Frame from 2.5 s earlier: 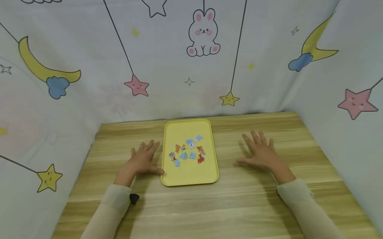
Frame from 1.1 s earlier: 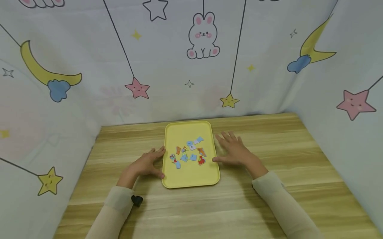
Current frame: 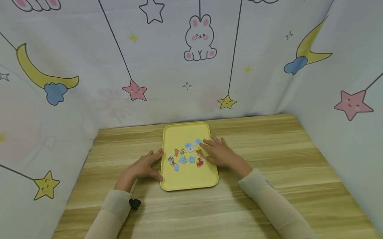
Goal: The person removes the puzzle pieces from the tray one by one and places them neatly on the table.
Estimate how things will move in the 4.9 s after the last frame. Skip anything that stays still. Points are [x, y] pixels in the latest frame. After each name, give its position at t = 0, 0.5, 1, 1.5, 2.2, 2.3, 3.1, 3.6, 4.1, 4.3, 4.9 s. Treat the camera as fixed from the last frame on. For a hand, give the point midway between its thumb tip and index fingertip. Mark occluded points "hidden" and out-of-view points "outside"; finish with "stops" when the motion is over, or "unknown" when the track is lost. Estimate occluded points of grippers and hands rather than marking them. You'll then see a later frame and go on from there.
orange puzzle piece with pale tip: [199, 153] [199, 153] [199, 154] [199, 154] hidden hidden hidden [217, 146] [222, 147] [225, 147] [231, 147]
right hand: [200, 151] [198, 153] [196, 154] [196, 154] [199, 150] [200, 149] [208, 146] [213, 145] [218, 146] [220, 146] [225, 146]

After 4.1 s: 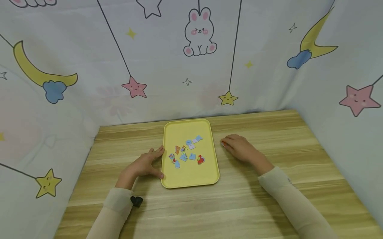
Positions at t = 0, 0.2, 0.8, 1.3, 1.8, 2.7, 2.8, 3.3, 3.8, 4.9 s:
orange puzzle piece with pale tip: [223, 144] [226, 144] [232, 144] [236, 143] [237, 144] hidden hidden hidden [237, 144] [237, 144]
right hand: [219, 143] [221, 144] [226, 143] [231, 144] [231, 144] [221, 144] [220, 144] [213, 144] [206, 148] [196, 155]

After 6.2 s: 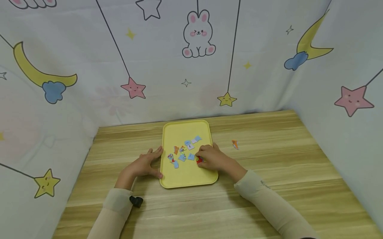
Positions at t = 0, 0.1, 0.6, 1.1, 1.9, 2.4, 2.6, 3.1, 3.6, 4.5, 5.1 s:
red puzzle piece: [199, 160] [199, 160] [199, 160] [200, 160] [202, 159] [207, 155] [209, 154] [215, 151] [220, 149] [232, 146] [239, 144]
right hand: [195, 161] [195, 161] [194, 161] [194, 161] [197, 159] [201, 155] [203, 153] [209, 150] [212, 149] [225, 146] [231, 144]

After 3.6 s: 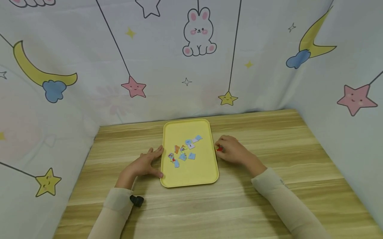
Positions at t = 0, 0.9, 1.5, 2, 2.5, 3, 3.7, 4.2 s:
red puzzle piece: [220, 149] [232, 146] [240, 144] [244, 143] stops
right hand: [213, 149] [225, 145] [232, 144] [235, 143] [237, 143] [237, 141] [224, 139] [214, 141]

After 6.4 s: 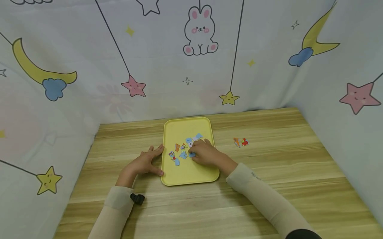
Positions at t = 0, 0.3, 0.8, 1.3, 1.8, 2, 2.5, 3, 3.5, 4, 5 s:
light blue puzzle piece: [192, 155] [193, 156] [195, 157] [201, 151] [209, 147] [212, 146] [218, 145] [224, 143] [228, 143] [229, 143] hidden
right hand: [188, 155] [189, 156] [191, 156] [197, 151] [205, 147] [208, 146] [215, 145] [219, 144] [223, 143] [223, 142] [204, 141]

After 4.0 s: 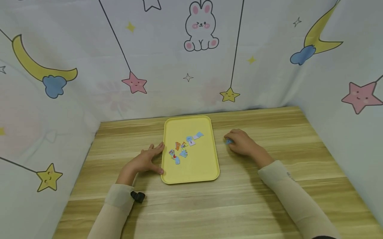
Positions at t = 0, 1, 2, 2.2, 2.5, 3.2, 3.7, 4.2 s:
blue and white puzzle piece: [199, 135] [199, 135] [199, 135] [198, 136] [196, 136] [203, 142] [204, 144] [206, 143]
right hand: [223, 140] [204, 139] [194, 138] [196, 140] [195, 137] [198, 142] [199, 143] [203, 143]

